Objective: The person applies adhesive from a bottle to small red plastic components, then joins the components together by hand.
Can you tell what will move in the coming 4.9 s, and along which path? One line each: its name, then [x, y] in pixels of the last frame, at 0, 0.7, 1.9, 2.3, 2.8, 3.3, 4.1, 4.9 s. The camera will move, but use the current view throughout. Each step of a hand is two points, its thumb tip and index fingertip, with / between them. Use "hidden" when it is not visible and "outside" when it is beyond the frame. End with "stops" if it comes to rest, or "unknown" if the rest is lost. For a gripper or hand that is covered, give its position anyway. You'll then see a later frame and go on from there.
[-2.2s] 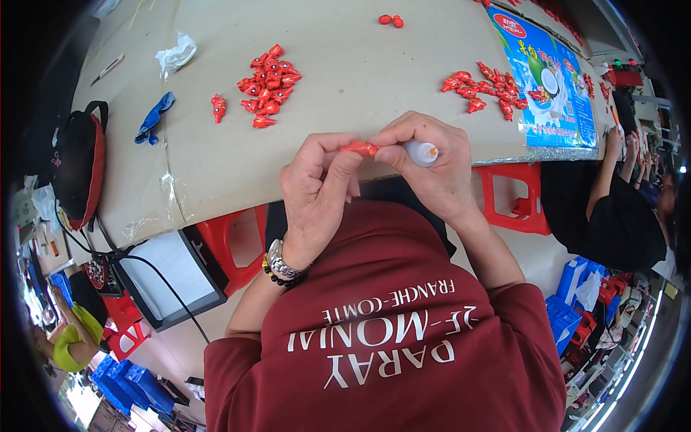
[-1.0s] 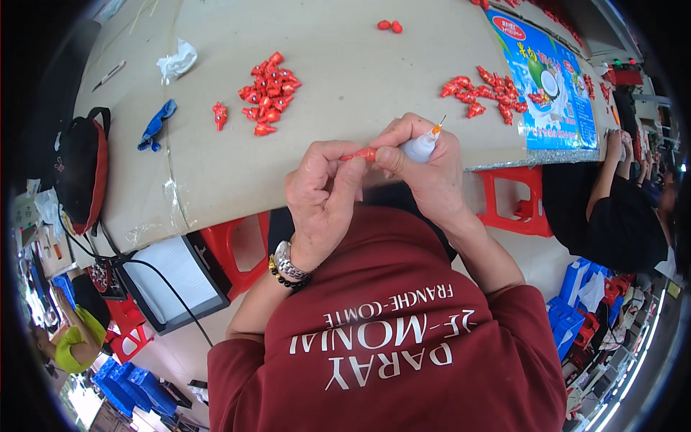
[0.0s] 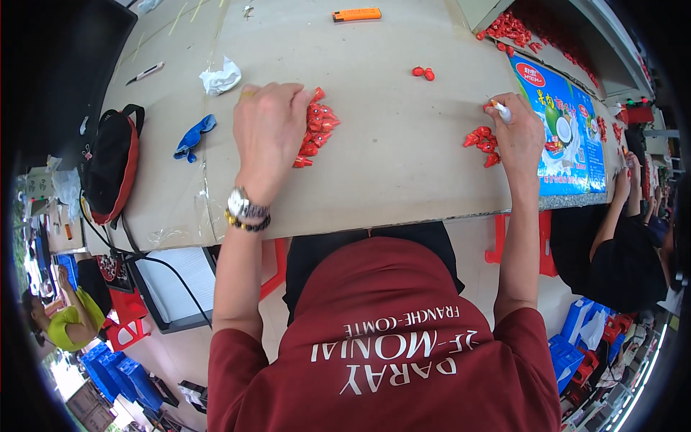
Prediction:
small glue bottle with needle tip: [503, 111] [493, 159] [445, 209] [445, 208] [447, 205] [451, 208] [451, 212] [444, 216]
pointed red plastic part: hidden [350, 93] [383, 198] [383, 199] [383, 198] [381, 196] [375, 196] [369, 197]
left hand: [306, 92]/[297, 90] [354, 97]/[347, 94] [376, 197]/[388, 192] [375, 199]/[388, 192] [374, 197]/[388, 192] [374, 201]/[379, 188] [373, 203]/[366, 186] [369, 204]/[354, 187]
right hand: [494, 108]/[499, 105] [473, 163]/[489, 137] [455, 211]/[459, 200] [454, 211]/[458, 199] [457, 211]/[460, 198] [459, 210]/[466, 200] [460, 214]/[466, 203] [458, 219]/[459, 207]

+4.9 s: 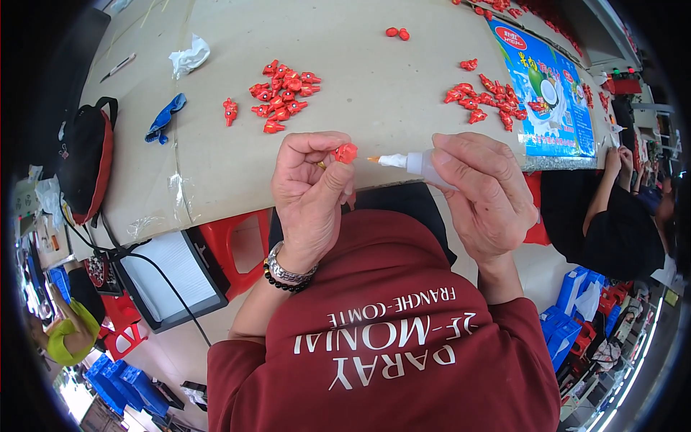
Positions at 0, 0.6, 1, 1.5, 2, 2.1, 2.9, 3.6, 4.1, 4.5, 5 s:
small glue bottle with needle tip: [429, 166] [467, 64] [426, 24] [428, 52] [429, 143] [427, 154] [420, 160] [419, 147] [413, 157] [408, 148] [403, 147]
pointed red plastic part: [344, 153] [349, 159] [345, 161] [345, 151] [346, 150] [347, 150] [352, 152] [355, 145] [355, 146] [357, 143] [355, 140]
rounded red plastic part: [404, 35] [404, 35] [404, 35] [409, 49] [370, 136] [363, 141] [360, 149] [364, 141] [365, 143] [366, 140] [365, 136]
left hand: [344, 160]/[328, 145] [346, 165]/[341, 150] [340, 169]/[336, 154] [340, 158]/[340, 143] [339, 154]/[342, 142] [338, 154]/[342, 143] [342, 157]/[349, 155] [350, 148]/[352, 148] [350, 149]/[350, 150] [354, 146]/[354, 148] [351, 144]/[354, 145]
right hand: [444, 171]/[444, 154] [432, 66]/[446, 54] [415, 36]/[407, 25] [412, 54]/[416, 44] [382, 142]/[381, 125] [378, 146]/[379, 131] [370, 157]/[380, 147] [374, 145]/[379, 143] [369, 153]/[382, 149] [368, 151]/[380, 145] [365, 147]/[374, 140]

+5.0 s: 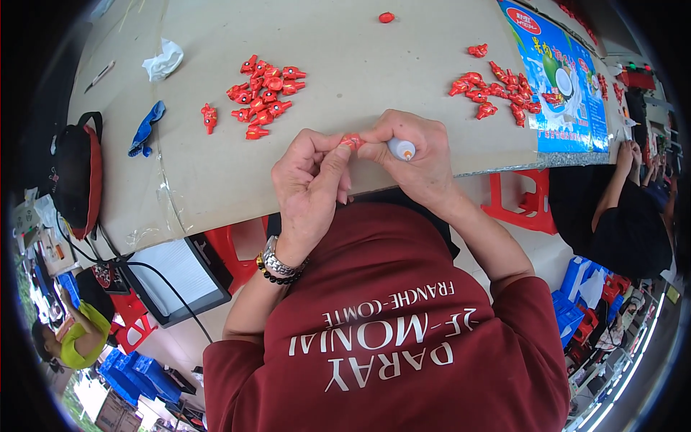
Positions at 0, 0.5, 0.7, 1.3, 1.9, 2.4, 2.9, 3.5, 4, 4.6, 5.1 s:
small glue bottle with needle tip: [402, 148] [402, 156] [403, 157] [403, 158] [403, 158] [420, 158] [430, 175] [437, 194] [441, 190] [439, 206] [440, 207]
pointed red plastic part: [348, 141] [350, 146] [352, 147] [352, 146] [352, 146] [357, 143] [360, 166] [371, 193] [371, 185] stops
rounded red plastic part: [357, 140] [358, 146] [360, 147] [361, 146] [361, 145] [369, 142] [377, 164] [384, 194] [385, 184] stops
left hand: [343, 146]/[347, 147] [346, 150]/[349, 153] [347, 150]/[350, 153] [348, 151]/[349, 152] [348, 150]/[350, 151] [346, 148]/[349, 132] [347, 164]/[355, 158] [365, 192]/[372, 187] [370, 187]/[374, 179] [369, 186]/[364, 165] [369, 181]/[371, 170]
right hand: [359, 149]/[369, 141] [358, 157]/[378, 149] [359, 158]/[379, 149] [359, 158]/[377, 148] [358, 157]/[375, 146] [369, 150]/[378, 136] [376, 173]/[384, 154] [381, 198]/[388, 183] [385, 192]/[393, 177] [386, 187]/[400, 175] [382, 187]/[395, 183]

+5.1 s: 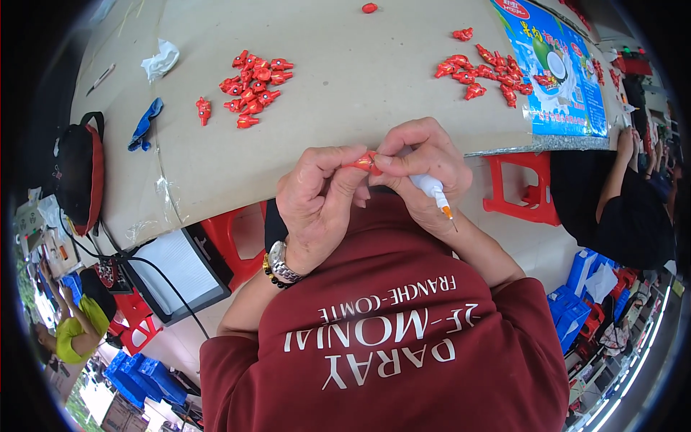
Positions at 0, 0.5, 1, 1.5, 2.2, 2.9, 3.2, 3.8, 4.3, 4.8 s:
small glue bottle with needle tip: [429, 186] [492, 108] [521, 63] [503, 104] [446, 112] [435, 165] [424, 168] [417, 167] [421, 164] [423, 167]
pointed red plastic part: [361, 163] [431, 77] hidden hidden hidden hidden hidden hidden hidden hidden
rounded red plastic part: [374, 163] [448, 79] hidden hidden hidden hidden hidden hidden hidden hidden
left hand: [355, 163]/[357, 151] [325, 137]/[309, 112] [290, 71]/[271, 65] [303, 76]/[298, 65] [338, 139]/[348, 114] [341, 144]/[346, 128] [341, 144]/[349, 128] [341, 144]/[349, 129] [339, 145]/[337, 132] [340, 148]/[336, 133]
right hand: [369, 168]/[381, 162] [446, 94]/[454, 82] [503, 53]/[505, 41] [470, 84]/[474, 70] [429, 126]/[433, 88] [418, 181]/[445, 151] [403, 185]/[425, 162] [398, 182]/[417, 160] [404, 177]/[422, 160] [403, 179]/[422, 160]

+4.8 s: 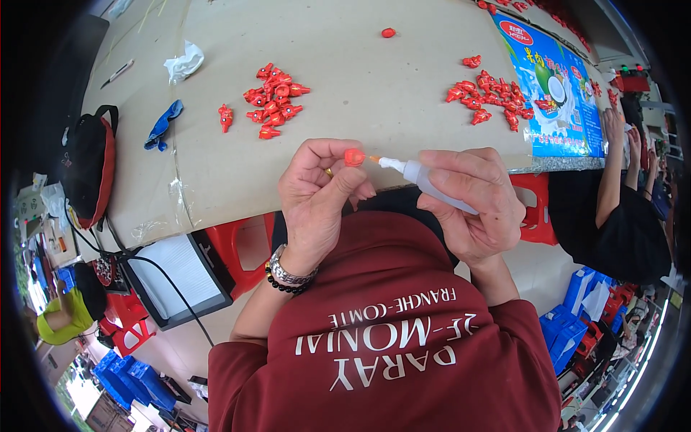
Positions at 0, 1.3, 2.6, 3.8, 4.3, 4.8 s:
small glue bottle with needle tip: [436, 183] [431, 196] [405, 29] [426, 145] [423, 155] [421, 157]
pointed red plastic part: [354, 157] [345, 164] [334, 169] [342, 155] [359, 166] [366, 172]
rounded red plastic part: [389, 32] [389, 32] [390, 37] [374, 141] [373, 160] [378, 166]
left hand: [358, 163]/[354, 148] [350, 165]/[336, 150] [335, 178]/[333, 164] [333, 160]/[340, 152] [350, 170]/[356, 160] [357, 174]/[362, 167]
right hand: [417, 193]/[437, 176] [411, 206]/[433, 190] [397, 39]/[397, 31] [383, 149]/[379, 135] [376, 171]/[382, 151] [380, 167]/[388, 162]

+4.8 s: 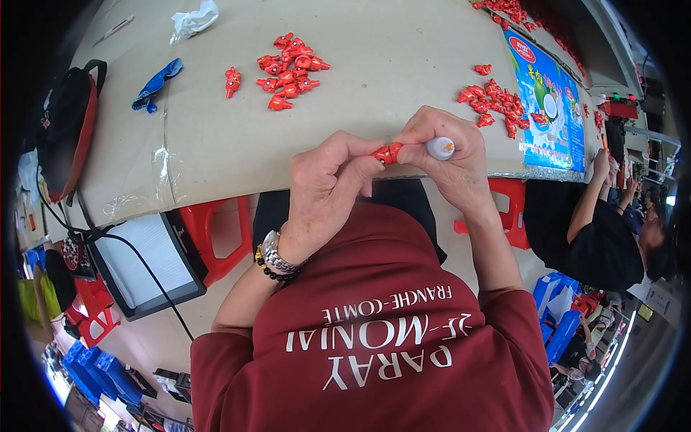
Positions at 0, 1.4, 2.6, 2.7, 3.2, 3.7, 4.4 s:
small glue bottle with needle tip: [439, 148] [411, 145] [402, 131] [395, 130] [390, 136] [398, 143] [436, 161]
pointed red plastic part: [382, 156] [368, 139] [363, 124] [358, 125] [349, 131] [358, 136] [381, 141]
rounded red plastic part: [395, 151] [385, 133] [379, 121] [372, 122] [372, 126] [372, 131] [398, 139]
left hand: [373, 156]/[379, 150] [367, 138]/[367, 141] [362, 127]/[363, 127] [358, 128]/[360, 127] [349, 134]/[349, 131] [356, 137]/[361, 132] [374, 145]/[371, 131]
right hand: [397, 153]/[406, 149] [380, 140]/[388, 140] [378, 128]/[389, 130] [373, 128]/[385, 129] [374, 134]/[386, 133] [375, 137]/[383, 133] [389, 148]/[400, 130]

